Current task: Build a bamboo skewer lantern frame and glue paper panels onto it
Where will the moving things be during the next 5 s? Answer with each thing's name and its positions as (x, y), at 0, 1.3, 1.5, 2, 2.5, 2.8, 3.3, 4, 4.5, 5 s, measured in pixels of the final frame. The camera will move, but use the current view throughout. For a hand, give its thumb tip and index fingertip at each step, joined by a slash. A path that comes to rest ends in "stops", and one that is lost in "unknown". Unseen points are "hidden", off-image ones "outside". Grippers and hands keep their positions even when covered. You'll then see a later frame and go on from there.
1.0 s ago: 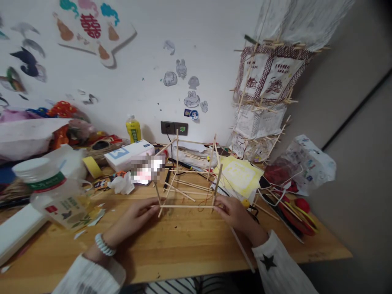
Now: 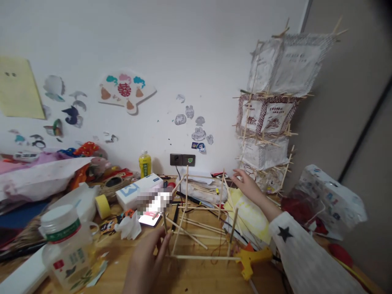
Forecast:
bamboo skewer lantern frame: (200, 219) (200, 192) (197, 190) (200, 192) (199, 190) (199, 188) (194, 196) (190, 199) (188, 199) (192, 200)
left hand: (169, 238)/(169, 233) (184, 170)/(184, 170) (184, 173)/(184, 174) (183, 206)/(185, 202) (184, 209)/(183, 203) (175, 211)/(176, 206) (171, 223)/(171, 217) (169, 230)/(170, 221) (167, 233)/(168, 223) (170, 238)/(172, 235)
right hand: (232, 177)/(232, 171) (231, 178)/(227, 178) (229, 184)/(224, 179) (228, 184)/(225, 184) (226, 173)/(224, 178) (229, 174)/(227, 179) (225, 186)/(222, 190) (223, 190)/(220, 192) (222, 194)/(221, 197) (225, 195)/(224, 197)

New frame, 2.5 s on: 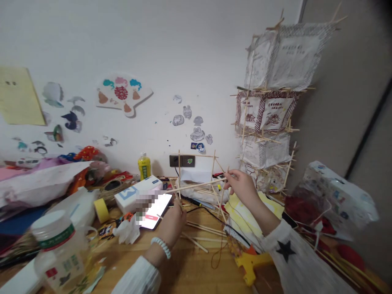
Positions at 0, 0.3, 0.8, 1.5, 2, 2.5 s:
bamboo skewer lantern frame: (197, 191) (197, 190) (192, 198) (188, 201) (186, 201) (190, 202)
left hand: (183, 211)/(182, 205) (173, 213)/(174, 208) (169, 226)/(169, 219) (168, 233)/(168, 224) (165, 237)/(167, 226) (168, 242)/(170, 238)
right hand: (225, 173)/(223, 178) (227, 174)/(226, 179) (223, 187)/(221, 191) (221, 191)/(218, 193) (220, 195)/(219, 198) (224, 196)/(223, 198)

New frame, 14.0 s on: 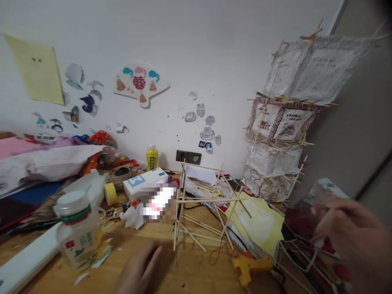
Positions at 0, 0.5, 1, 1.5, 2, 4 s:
left hand: (162, 249)/(164, 253) (167, 235)/(166, 238) (176, 239)/(173, 239) (172, 236)/(169, 238) (172, 238)/(170, 233) (208, 242)/(211, 240)

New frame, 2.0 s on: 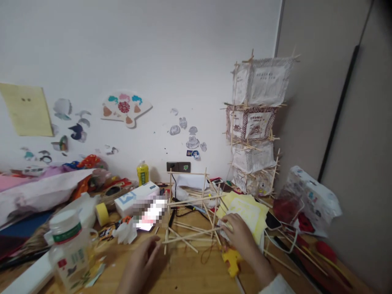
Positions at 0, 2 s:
left hand: (162, 247)/(162, 245) (197, 246)/(201, 243)

